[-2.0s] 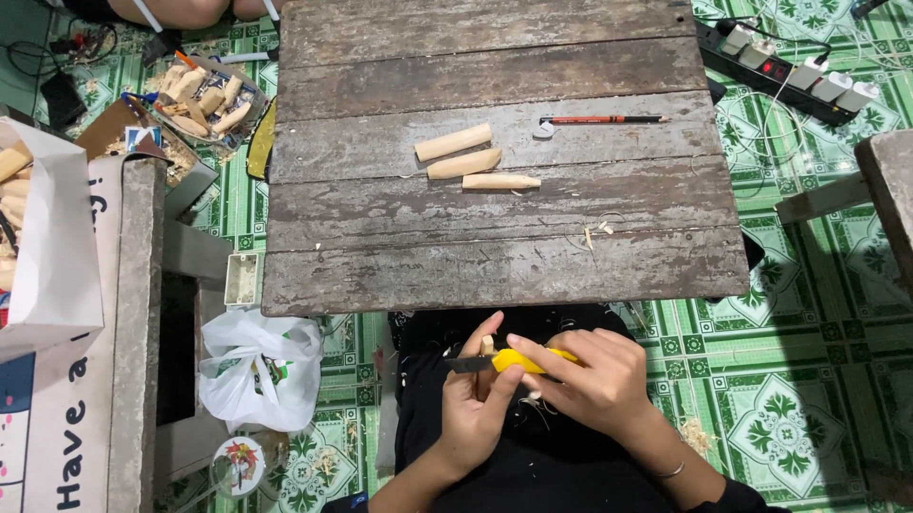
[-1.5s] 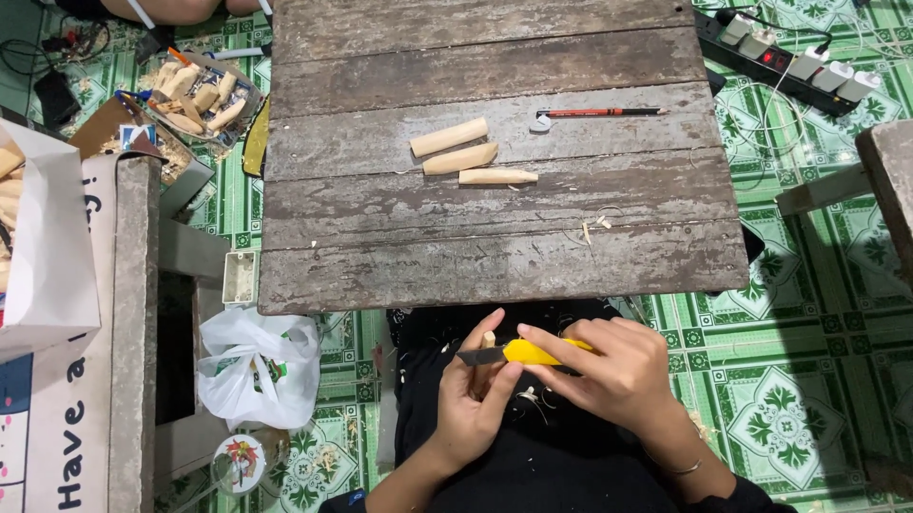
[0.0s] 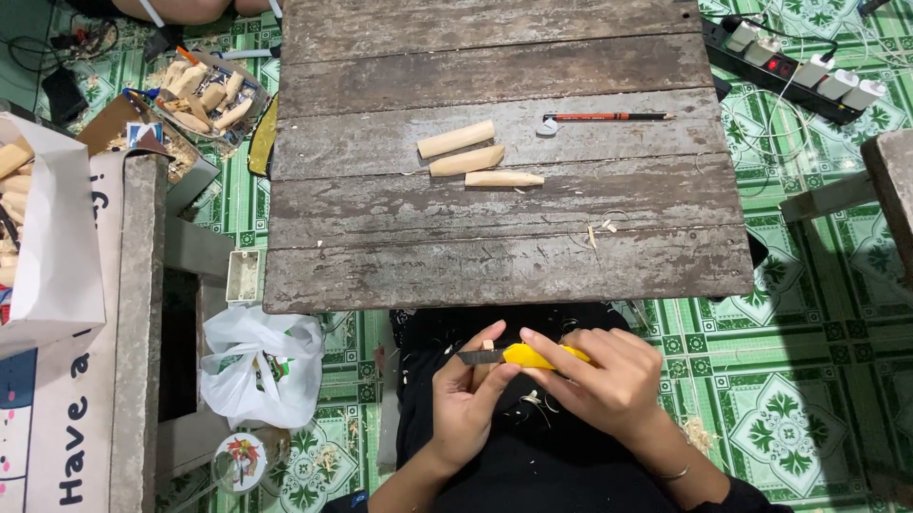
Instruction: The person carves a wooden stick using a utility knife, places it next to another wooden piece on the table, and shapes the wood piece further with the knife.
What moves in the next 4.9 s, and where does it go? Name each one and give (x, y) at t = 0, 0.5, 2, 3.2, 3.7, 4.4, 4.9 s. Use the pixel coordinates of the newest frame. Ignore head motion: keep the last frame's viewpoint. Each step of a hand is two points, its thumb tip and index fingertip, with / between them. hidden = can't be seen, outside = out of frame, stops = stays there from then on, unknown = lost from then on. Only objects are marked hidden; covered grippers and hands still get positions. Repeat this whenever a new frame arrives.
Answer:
yellow utility knife: (524, 356) (572, 346) (528, 371) (558, 354) (568, 345) (534, 366) (536, 369)
small whittled wooden stick: (484, 366) (492, 372) stops
left hand: (513, 366)/(504, 326) (489, 371)/(518, 335) (522, 383)/(519, 350) (521, 387)/(509, 332) (492, 377)/(509, 324) (519, 379)/(520, 340) (519, 382)/(518, 337)
right hand: (526, 362)/(529, 333) (553, 358)/(564, 316) (529, 380)/(529, 348) (543, 366)/(559, 322) (556, 356)/(560, 316) (534, 372)/(531, 339) (539, 379)/(533, 343)

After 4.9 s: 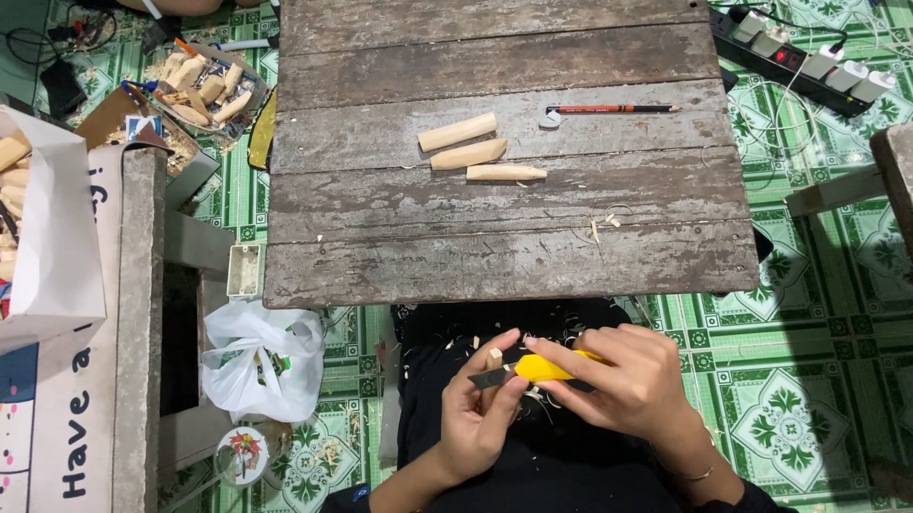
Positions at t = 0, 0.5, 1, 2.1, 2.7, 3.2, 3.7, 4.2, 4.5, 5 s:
yellow utility knife: (536, 368) (535, 365) (570, 349) (533, 362) (533, 359) (536, 364) (534, 366) (527, 369) stops
left hand: (519, 380)/(519, 335) (519, 376)/(519, 339) (487, 373)/(499, 326) (512, 375)/(501, 338) (511, 373)/(497, 333) (514, 377)/(500, 336) (515, 378)/(499, 343) (508, 379)/(494, 343) stops
right hand: (540, 377)/(533, 341) (538, 376)/(534, 339) (563, 360)/(567, 317) (532, 370)/(533, 336) (533, 369)/(533, 333) (534, 372)/(533, 338) (533, 374)/(530, 338) (527, 377)/(526, 343) (529, 379)/(524, 340) (526, 371)/(526, 339)

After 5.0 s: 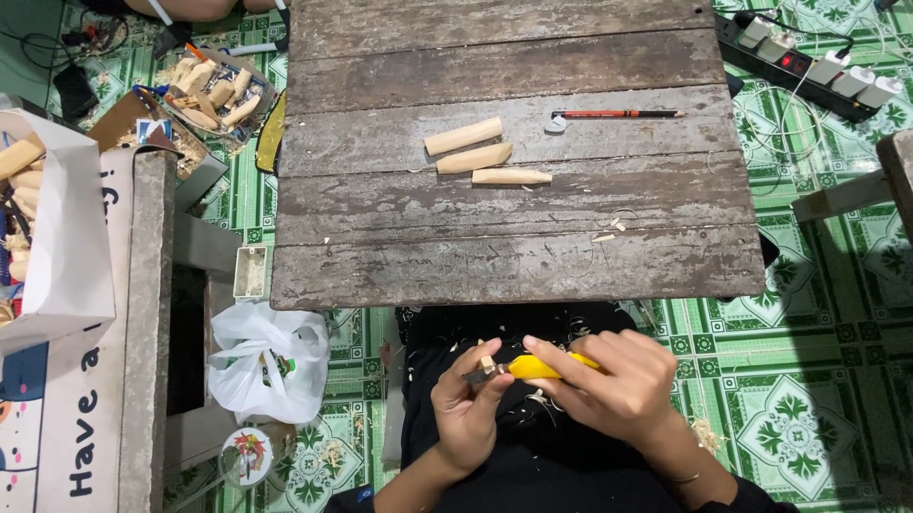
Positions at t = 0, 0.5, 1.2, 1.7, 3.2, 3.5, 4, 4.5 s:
yellow utility knife: (531, 366) (538, 363) (537, 361) (534, 351) (544, 358) (540, 361) (534, 363) (577, 335)
left hand: (509, 378)/(496, 345) (522, 376)/(515, 338) (532, 372)/(510, 375) (525, 358)/(508, 373) (524, 373)/(525, 318) (519, 373)/(528, 335) (514, 372)/(522, 337) (508, 380)/(515, 350)
right hand: (530, 373)/(531, 341) (543, 371)/(540, 338) (536, 371)/(539, 333) (535, 361)/(540, 323) (540, 368)/(542, 330) (537, 372)/(541, 334) (529, 375)/(536, 339) (565, 348)/(584, 327)

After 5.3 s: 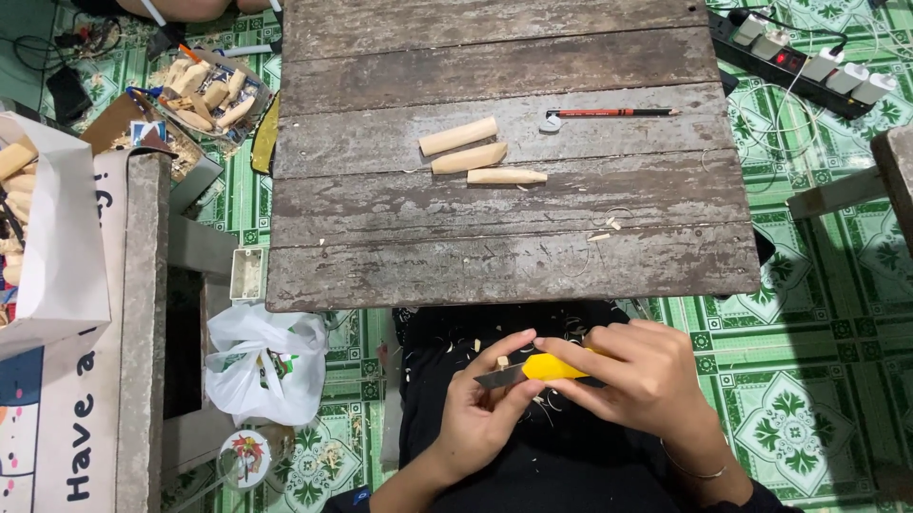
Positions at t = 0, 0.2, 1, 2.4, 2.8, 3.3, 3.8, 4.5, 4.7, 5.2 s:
yellow utility knife: (545, 368) (541, 362) (553, 353) (545, 350) (549, 352) (533, 343) (536, 347) (533, 350) (535, 348) (539, 165)
small whittled wooden stick: (498, 380) (496, 378) (502, 357) (498, 356) (497, 356) (485, 353) (487, 351) (486, 357) (487, 358) (510, 372)
left hand: (540, 386)/(535, 336) (533, 378)/(528, 333) (505, 370)/(523, 330) (517, 361)/(520, 339) (523, 363)/(513, 318) (507, 350)/(503, 319) (510, 357)/(505, 321) (508, 360)/(501, 324) (507, 359)/(506, 332) (525, 371)/(540, 355)
right hand: (543, 380)/(547, 342) (543, 372)/(543, 338) (548, 363)/(545, 325) (544, 358)/(543, 325) (547, 363)/(544, 326) (532, 351)/(535, 318) (535, 356)/(534, 323) (531, 360)/(532, 325) (531, 353)/(537, 322) (529, 193)/(539, 169)

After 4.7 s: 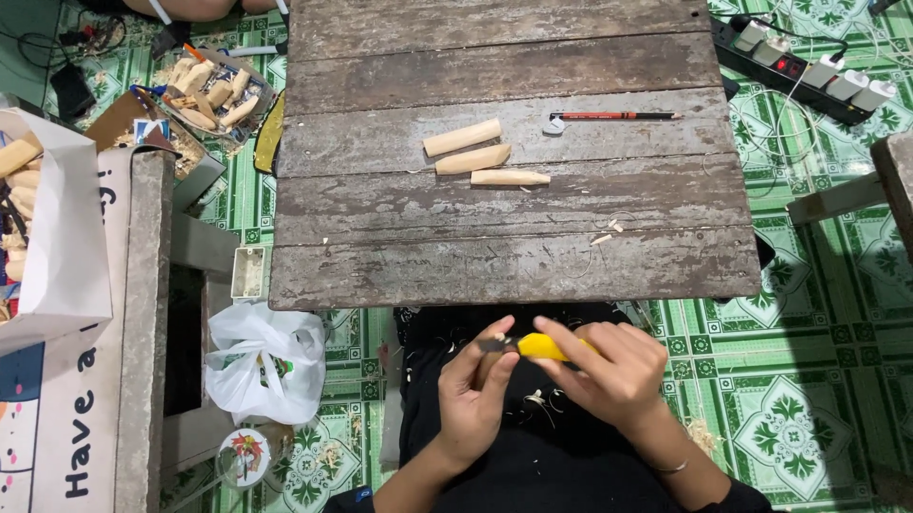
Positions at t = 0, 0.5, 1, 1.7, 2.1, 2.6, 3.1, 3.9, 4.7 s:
yellow utility knife: (539, 346) (543, 165) (573, 174) (572, 206) (572, 177) (583, 165) (576, 172) (575, 171) (591, 142)
small whittled wooden stick: (491, 356) (514, 370) (514, 369) (506, 264) (502, 243) (503, 252) (507, 250) (506, 249) (495, 233)
tapered wooden piece: (509, 178) (511, 176) (526, 211) (551, 256) (542, 239) (539, 243) (539, 241) (536, 228) (527, 192)
left hand: (511, 357)/(510, 331) (529, 369)/(543, 354) (531, 368)/(546, 357) (541, 267)/(543, 245) (546, 246)/(541, 227) (543, 253)/(534, 233) (539, 249)/(531, 229) (535, 244)/(530, 217) (501, 236)/(503, 209)
right hand: (535, 351)/(541, 320) (533, 193)/(543, 169) (555, 200)/(539, 187) (559, 238)/(548, 221) (556, 208)/(550, 199) (559, 201)/(548, 191) (554, 209)/(542, 199) (551, 205)/(544, 196) (559, 175)/(560, 167)

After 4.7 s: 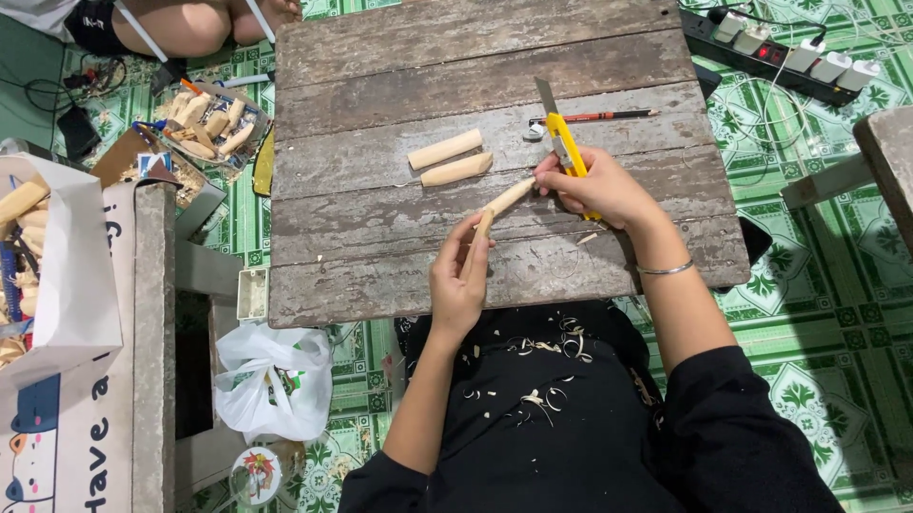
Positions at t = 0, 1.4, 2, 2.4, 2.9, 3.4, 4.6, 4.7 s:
yellow utility knife: (565, 145) (528, 248) (527, 254) (527, 253) (527, 254) (528, 254) (563, 230) (560, 231)
small whittled wooden stick: (478, 239) (483, 242) (483, 245) (481, 247) (482, 248) (482, 246) (423, 222) (421, 225)
left hand: (483, 242)/(484, 216) (509, 247)/(495, 212) (500, 258)/(493, 223) (505, 257)/(501, 217) (506, 255)/(509, 229) (505, 254)/(500, 216) (432, 232)/(429, 203) (429, 236)/(419, 201)
right hand: (537, 179)/(538, 171) (524, 258)/(522, 231) (523, 263)/(519, 237) (523, 266)/(521, 239) (523, 264)/(521, 239) (522, 264)/(523, 239) (550, 236)/(561, 206) (547, 236)/(557, 206)

